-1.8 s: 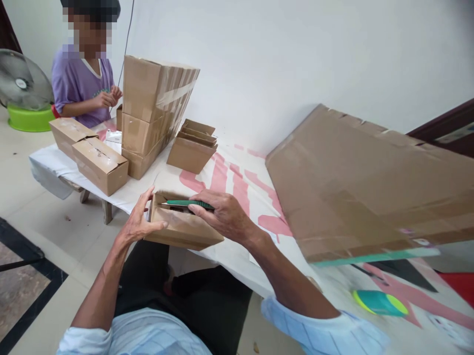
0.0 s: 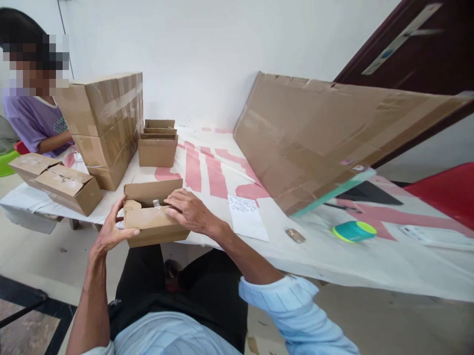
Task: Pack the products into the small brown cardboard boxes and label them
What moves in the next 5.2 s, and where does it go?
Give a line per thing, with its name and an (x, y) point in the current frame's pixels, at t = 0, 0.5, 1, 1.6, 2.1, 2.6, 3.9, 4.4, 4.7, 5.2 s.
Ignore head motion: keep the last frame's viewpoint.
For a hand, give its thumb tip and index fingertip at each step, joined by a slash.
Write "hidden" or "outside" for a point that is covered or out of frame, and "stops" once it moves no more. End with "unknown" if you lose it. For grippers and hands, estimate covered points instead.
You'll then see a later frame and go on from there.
crumpled wad of packing tape: (295, 236) (295, 236) (295, 236) (295, 236) (295, 236) (295, 236) (246, 230) (218, 242) (215, 246) (212, 245)
strip of clear tape: (156, 204) (157, 209) (159, 211) (173, 203) (193, 215) hidden hidden hidden hidden hidden
left hand: (139, 229)/(126, 195) (140, 227)/(128, 196) (140, 211)/(131, 199) (134, 204)/(127, 196) (222, 226)/(210, 228) (232, 239)/(219, 234) (235, 242)/(225, 218) (225, 244)/(214, 239) (221, 250)/(212, 244) (220, 250)/(215, 244)
right hand: (166, 209)/(160, 207) (158, 205)/(158, 211) (163, 206)/(161, 213) (200, 195)/(193, 204) (221, 214)/(221, 217) (285, 218)/(287, 215) (243, 236)/(258, 226) (234, 235)/(229, 233) (226, 232)/(225, 234) (220, 240)/(224, 241)

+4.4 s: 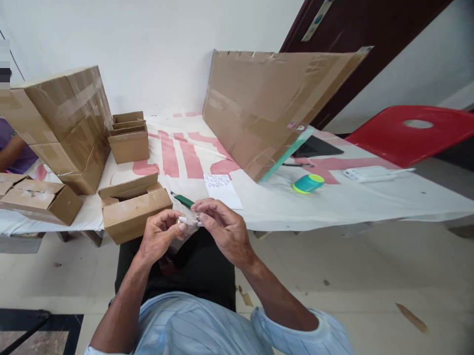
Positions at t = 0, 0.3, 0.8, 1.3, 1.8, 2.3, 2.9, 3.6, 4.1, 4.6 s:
left hand: (190, 225)/(186, 222) (188, 231)/(184, 227) (185, 231)/(185, 227) (185, 227)/(185, 229) (186, 221)/(185, 229) (188, 228)/(186, 231) (188, 227)/(188, 232) (182, 221)/(184, 226) (186, 229)/(188, 229) (188, 227)/(190, 229)
right hand: (198, 215)/(195, 214) (191, 214)/(192, 216) (187, 223)/(190, 222) (191, 217)/(196, 217) (189, 215)/(194, 215) (186, 218)/(192, 216) (193, 216)/(195, 217) (188, 225)/(191, 225) (189, 222)/(192, 223) (191, 218)/(193, 219)

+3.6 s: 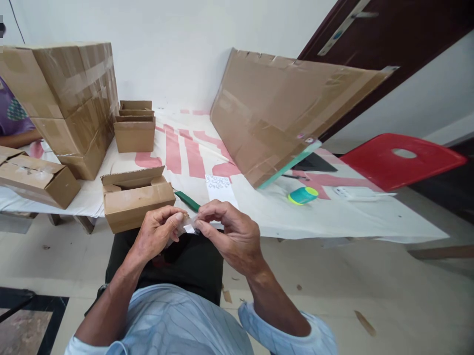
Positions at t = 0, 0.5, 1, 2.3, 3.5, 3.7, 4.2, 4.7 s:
crumpled wad of packing tape: (189, 224) (189, 224) (191, 223) (190, 227) (187, 220) (186, 219) (189, 214) (191, 217)
left hand: (190, 214)/(188, 220) (194, 223)/(192, 223) (196, 221)/(194, 223) (197, 228)/(189, 230) (188, 218)/(190, 207) (187, 214)/(190, 209) (188, 210)/(188, 206) (188, 213)/(190, 209)
right hand: (195, 219)/(199, 219) (195, 216)/(199, 217) (198, 213)/(200, 214) (191, 210)/(194, 214) (186, 216)/(179, 208) (188, 222)/(180, 210) (190, 215)/(182, 209) (182, 214)/(180, 217)

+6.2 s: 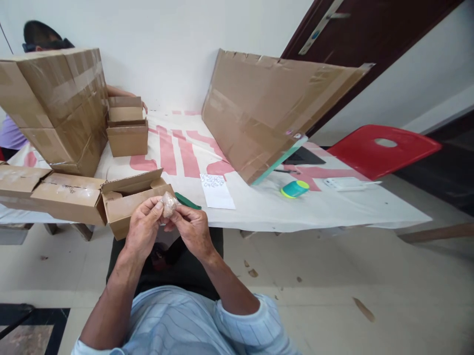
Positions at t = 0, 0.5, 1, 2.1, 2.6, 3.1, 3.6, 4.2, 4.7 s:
small brown cardboard box: (132, 201) (132, 201) (132, 201) (132, 201) (144, 204) (139, 206) (148, 207) (152, 207) (153, 212)
crumpled wad of packing tape: (169, 205) (168, 204) (167, 206) (185, 217) (246, 191) stops
left hand: (168, 202)/(169, 206) (165, 201)/(165, 204) (166, 204)/(163, 203) (176, 218)/(180, 225) (129, 211)/(123, 206) (116, 211)/(105, 201) (125, 215)/(118, 201) (115, 200)/(124, 197) (134, 219)/(126, 196)
right hand: (162, 209)/(161, 218) (163, 210)/(160, 223) (165, 214)/(157, 219) (192, 218)/(168, 209) (229, 190)/(236, 189) (239, 181)/(241, 184) (176, 207)/(175, 195) (192, 214)/(184, 219) (190, 214)/(180, 217)

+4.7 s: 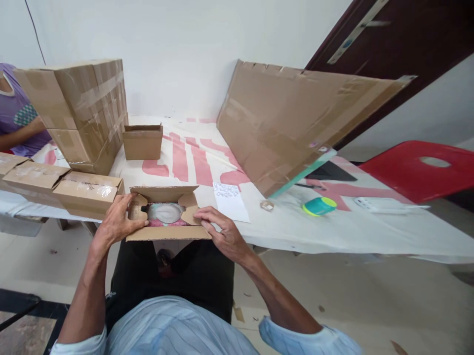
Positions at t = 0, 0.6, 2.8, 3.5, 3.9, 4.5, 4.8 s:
pink pack of wet wipes: (165, 214) (165, 214) (149, 212) (150, 152) (148, 147) (149, 139) (158, 107)
left hand: (146, 221)/(139, 197) (115, 211)/(115, 198) (142, 227)/(138, 205) (136, 153)/(124, 129) (140, 144)/(133, 147) (141, 134)/(136, 139) (139, 109)/(136, 103)
right hand: (203, 221)/(193, 223) (207, 215)/(198, 205) (168, 216)/(151, 203) (169, 132)/(162, 99) (160, 149)/(160, 149) (161, 150)/(162, 141) (168, 138)/(175, 93)

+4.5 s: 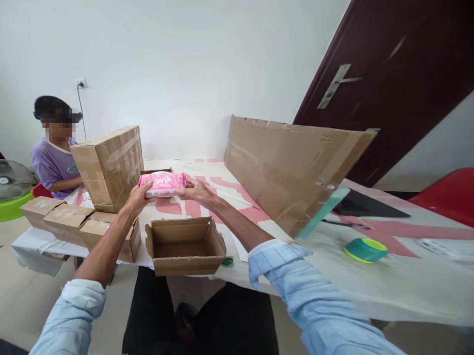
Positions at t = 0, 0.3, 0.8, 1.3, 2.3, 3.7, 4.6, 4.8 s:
small brown cardboard box: (185, 248) (185, 248) (185, 248) (197, 246) (194, 241) (165, 204) (169, 174) (169, 169)
pink pack of wet wipes: (163, 184) (169, 165) (168, 202) (168, 201) (167, 198) (164, 190) hidden hidden
left hand: (156, 180)/(152, 183) (155, 167)/(153, 161) (158, 254)/(155, 235) (167, 241)/(174, 248) (165, 230)/(173, 230) (148, 212)/(150, 214) unknown
right hand: (174, 192)/(175, 184) (178, 185)/(182, 152) (176, 202)/(177, 195) unknown

